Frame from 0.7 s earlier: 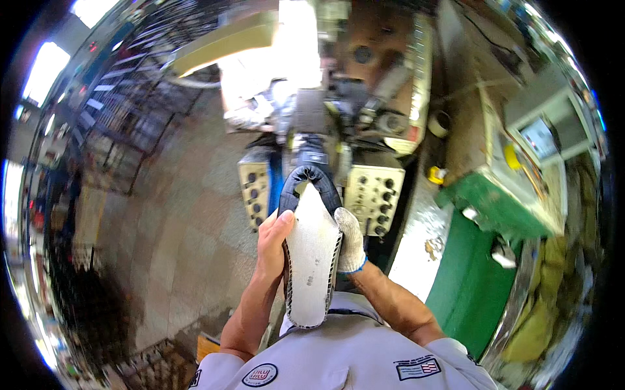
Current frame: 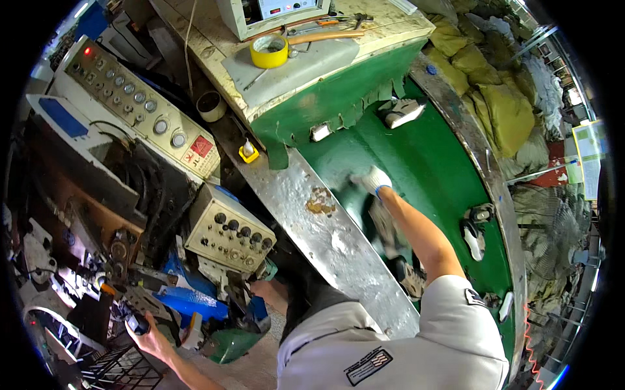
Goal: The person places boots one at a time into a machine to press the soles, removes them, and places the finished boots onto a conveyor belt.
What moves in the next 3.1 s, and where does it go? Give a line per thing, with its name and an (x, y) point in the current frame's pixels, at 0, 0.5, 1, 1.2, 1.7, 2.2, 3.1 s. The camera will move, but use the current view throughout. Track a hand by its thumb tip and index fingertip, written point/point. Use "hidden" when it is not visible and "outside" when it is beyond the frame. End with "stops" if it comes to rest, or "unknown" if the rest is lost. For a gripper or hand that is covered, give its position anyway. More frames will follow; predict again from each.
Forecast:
grey and black boot on green last: (320, 132) (315, 141) (211, 290) (170, 314) (141, 298) (145, 300) (149, 297)
left hand: (146, 315)/(130, 316) (189, 362)/(182, 361) (181, 284)/(182, 274) (154, 308)/(153, 301) (140, 303)/(143, 292) (145, 304)/(155, 294) (149, 299)/(156, 288)
right hand: (350, 177)/(368, 170) (325, 128)/(330, 133) (239, 267)/(225, 268) (184, 294)/(178, 282) (147, 276)/(144, 271) (155, 282)/(154, 285) (159, 273)/(159, 278)

